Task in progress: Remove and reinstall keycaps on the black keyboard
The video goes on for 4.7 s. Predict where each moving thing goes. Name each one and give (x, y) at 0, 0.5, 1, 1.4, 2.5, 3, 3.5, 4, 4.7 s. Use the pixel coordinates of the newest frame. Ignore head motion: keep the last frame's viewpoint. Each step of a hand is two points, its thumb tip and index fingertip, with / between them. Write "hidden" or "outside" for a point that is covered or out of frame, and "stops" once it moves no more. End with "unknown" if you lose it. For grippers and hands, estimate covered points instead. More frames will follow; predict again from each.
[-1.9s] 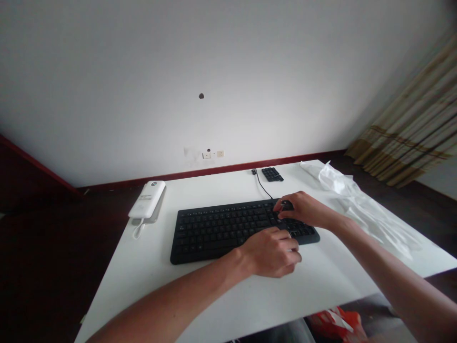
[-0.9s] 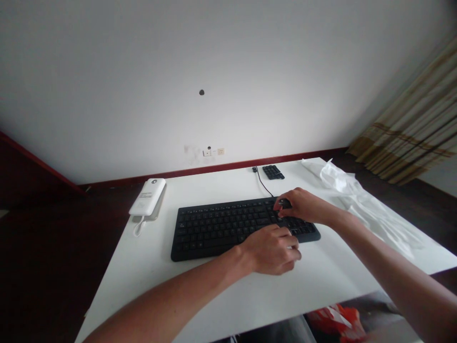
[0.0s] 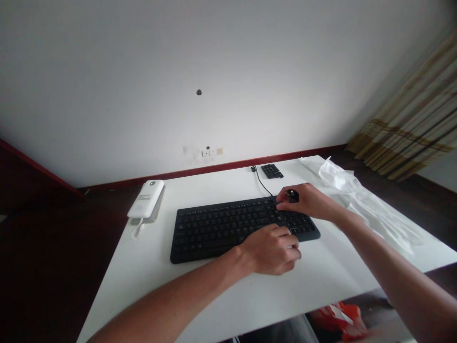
black keycap puller: (292, 195) (293, 190) (287, 193) (288, 194) (289, 194) (287, 195) (285, 187) (259, 167) (255, 167)
right hand: (279, 205)/(282, 205) (274, 186)/(290, 201) (269, 191)/(285, 206) (270, 192)/(286, 206) (270, 193)/(285, 206) (269, 194)/(284, 208) (265, 184)/(277, 198) (257, 174)/(252, 163) (255, 175)/(252, 171)

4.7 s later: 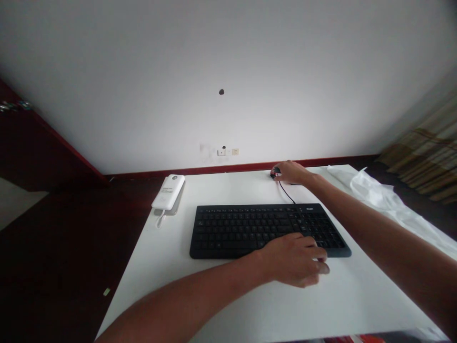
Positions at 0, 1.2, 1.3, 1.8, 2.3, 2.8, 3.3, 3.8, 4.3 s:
black keycap puller: (277, 171) (282, 178) (287, 182) (287, 189) (288, 192) (288, 190) (294, 188) (310, 205) (306, 207)
black keycap: (273, 175) hidden hidden (279, 192) (278, 194) (280, 193) (283, 191) (297, 207) (295, 209)
black keycap: (274, 178) (268, 188) stops
right hand: (276, 179)/(272, 175) (273, 182)/(278, 186) (276, 186)/(280, 188) (277, 196)/(277, 192) (280, 196)/(276, 195) (281, 193)/(278, 192) (285, 191)/(281, 190) (300, 207)/(294, 207) (297, 209)/(292, 208)

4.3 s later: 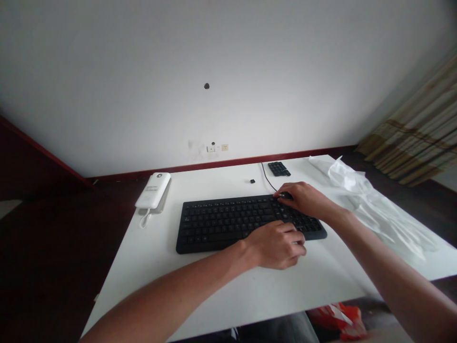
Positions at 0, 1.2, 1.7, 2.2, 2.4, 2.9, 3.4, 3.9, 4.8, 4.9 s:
black keycap puller: (287, 196) (289, 195) (290, 191) (287, 193) (286, 193) (299, 182) (291, 191) (291, 195) stops
right hand: (279, 198)/(275, 198) (280, 198)/(279, 200) (280, 197)/(276, 196) (279, 197)/(275, 198) (279, 198)/(275, 198) (280, 185)/(285, 190) (277, 198)/(275, 196) stops

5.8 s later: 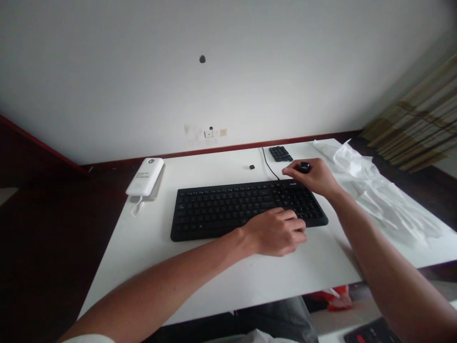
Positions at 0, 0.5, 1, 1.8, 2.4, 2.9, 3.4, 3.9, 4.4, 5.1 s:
black keycap puller: (303, 168) (296, 157) (293, 162) (292, 162) (298, 163) (272, 164) (263, 162) (296, 185) stops
black keycap: (251, 167) (251, 167) (251, 167) (251, 167) (251, 167) (251, 167) (254, 166) (281, 191) stops
right hand: (284, 170)/(289, 175) (274, 156)/(293, 169) (272, 161)/(289, 173) (272, 162)/(288, 174) (279, 161)/(294, 173) (261, 167)/(258, 163) (258, 167)/(252, 165) (285, 190)/(281, 188) stops

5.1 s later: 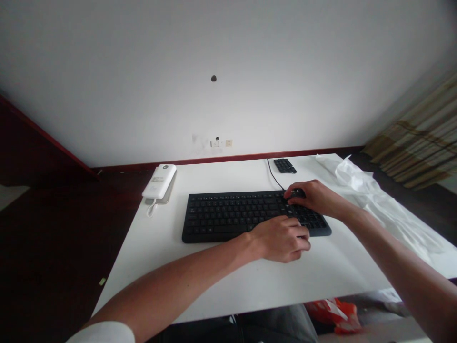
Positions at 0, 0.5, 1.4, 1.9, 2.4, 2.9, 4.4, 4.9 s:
black keycap puller: (298, 193) (298, 194) (295, 198) (313, 184) (312, 177) (302, 182) stops
left hand: (303, 250)/(301, 249) (304, 251)/(302, 249) (303, 250)/(301, 249) (304, 250)/(302, 249) (304, 250)/(301, 249) (304, 249)/(301, 249) (279, 242)/(276, 214) (248, 239)/(246, 213)
right hand: (290, 199)/(287, 199) (287, 199)/(287, 200) (288, 198)/(284, 199) (291, 184)/(303, 193) (291, 173)/(305, 187) (282, 178)/(296, 192) (283, 177)/(294, 189) (283, 177)/(294, 189)

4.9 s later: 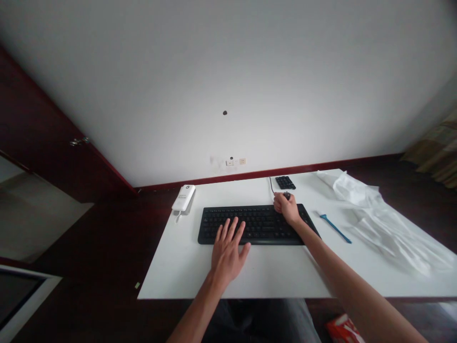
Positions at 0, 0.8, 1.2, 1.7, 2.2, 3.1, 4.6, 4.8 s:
black keyboard: (256, 225) (256, 225) (256, 225) (254, 222) (243, 215) (240, 211) stops
black keycap puller: (287, 196) (288, 196) (327, 201) (316, 219) (296, 211) (304, 197) (291, 192) (293, 193)
left hand: (246, 243)/(244, 222) (234, 241)/(222, 219) (231, 244)/(221, 220) (225, 239)/(220, 218) (217, 233)/(213, 213) stops
right hand: (272, 193)/(283, 203) (273, 192)/(284, 203) (308, 192)/(314, 207) (303, 215)/(305, 215) (290, 209)/(290, 209) (294, 194)/(291, 193) (288, 192)/(285, 191) (289, 193)/(286, 193)

